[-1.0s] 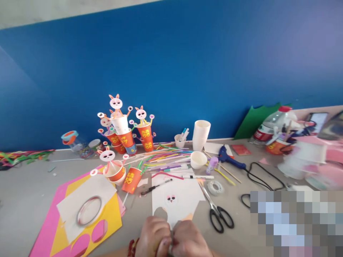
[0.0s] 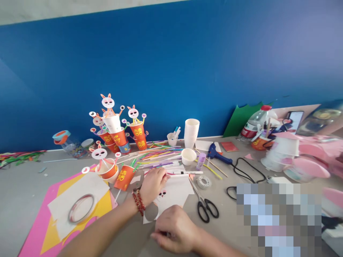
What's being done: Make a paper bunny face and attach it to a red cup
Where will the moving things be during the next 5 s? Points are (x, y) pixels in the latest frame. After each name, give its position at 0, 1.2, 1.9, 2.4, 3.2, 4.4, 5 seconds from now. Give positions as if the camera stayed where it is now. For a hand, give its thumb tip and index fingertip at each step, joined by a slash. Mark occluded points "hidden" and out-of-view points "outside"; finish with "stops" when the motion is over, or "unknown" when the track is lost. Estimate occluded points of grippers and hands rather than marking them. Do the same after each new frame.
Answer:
paper bunny face cutout: (162, 195) (162, 195) (162, 194) (161, 193) (158, 190) (150, 185) (150, 185)
left hand: (167, 176)/(166, 180) (164, 200)/(162, 186) (163, 201)/(162, 189) (162, 199)/(162, 190) (157, 193)/(158, 187) (167, 222)/(166, 206) (163, 217)/(166, 210)
right hand: (154, 237)/(163, 241) (179, 182)/(179, 189) (173, 189)/(168, 188) (173, 194)/(168, 186) (170, 191)/(167, 185) (182, 219)/(179, 216) (180, 212)/(179, 216)

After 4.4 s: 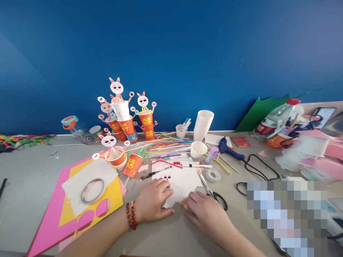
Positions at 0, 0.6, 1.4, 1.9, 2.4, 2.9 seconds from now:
peach paper sheet: (184, 204) (178, 201) (181, 199) (183, 198) (185, 202) (190, 212)
left hand: (174, 211)/(173, 196) (170, 205)/(174, 200) (169, 201)/(168, 202) (170, 197)/(169, 193) (166, 190)/(164, 192) (170, 193)/(169, 192)
right hand: (189, 209)/(186, 206) (187, 203)/(185, 205) (185, 206)/(185, 206) (190, 212)/(189, 215) (201, 231)/(200, 235) (224, 241)/(220, 246)

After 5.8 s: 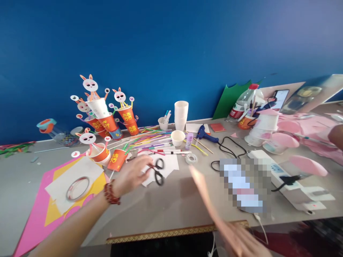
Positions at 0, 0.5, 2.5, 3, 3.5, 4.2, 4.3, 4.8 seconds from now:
peach paper sheet: hidden (173, 233) (164, 220) (164, 200) (165, 195) (162, 192) (162, 192) (159, 187)
black-handled scissors: (154, 169) (62, 178) (122, 172) (120, 168) stops
left hand: (150, 168)/(154, 167) (81, 175)/(79, 169) (118, 182)/(122, 176) (137, 181)/(143, 176) (144, 189)/(149, 180) (145, 185)/(145, 171) (142, 180)/(145, 171) (138, 172)/(143, 167)

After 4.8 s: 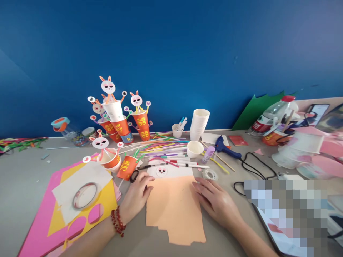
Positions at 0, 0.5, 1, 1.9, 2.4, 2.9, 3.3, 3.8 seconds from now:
left hand: (150, 185)/(155, 180) (159, 200)/(162, 189) (164, 219)/(167, 194) (157, 215)/(160, 197) (149, 185)/(156, 182) (135, 183)/(137, 182) (158, 203)/(164, 204) (146, 182)/(148, 182)
right hand: (200, 193)/(193, 186) (198, 193)/(193, 190) (198, 192)/(192, 189) (194, 184)/(192, 169) (181, 183)/(180, 167) (180, 186)/(175, 185) (181, 186)/(181, 190) (177, 194)/(176, 200)

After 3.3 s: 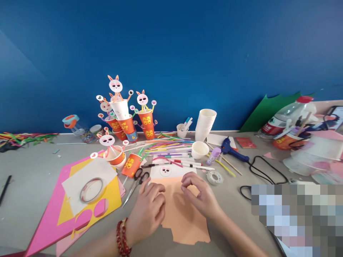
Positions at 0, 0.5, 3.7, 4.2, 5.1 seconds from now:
black gel pen: (156, 165) (156, 165) (156, 165) (156, 165) (204, 188)
black pen cap: (146, 166) (146, 166) (146, 166) (146, 166) (181, 187)
left hand: (161, 202)/(167, 203) (150, 180)/(152, 180) (164, 162)/(167, 160) (156, 151)/(159, 150) (188, 190)/(187, 189)
right hand: (185, 186)/(185, 190) (181, 195)/(179, 200) unknown

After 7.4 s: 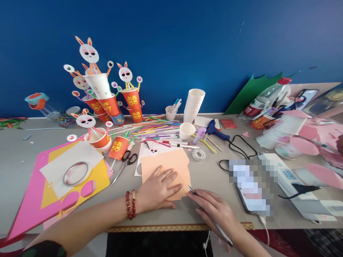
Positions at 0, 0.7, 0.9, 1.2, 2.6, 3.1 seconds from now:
black gel pen: (211, 216) (211, 188) (211, 192) (206, 189) (205, 192) (205, 192)
left hand: (176, 207)/(181, 185) (173, 199)/(178, 182) stops
right hand: (201, 203)/(191, 194) (199, 180)/(192, 173) (199, 183)/(194, 181) (195, 186)/(194, 189) (194, 186)/(193, 193) (193, 186)/(194, 193)

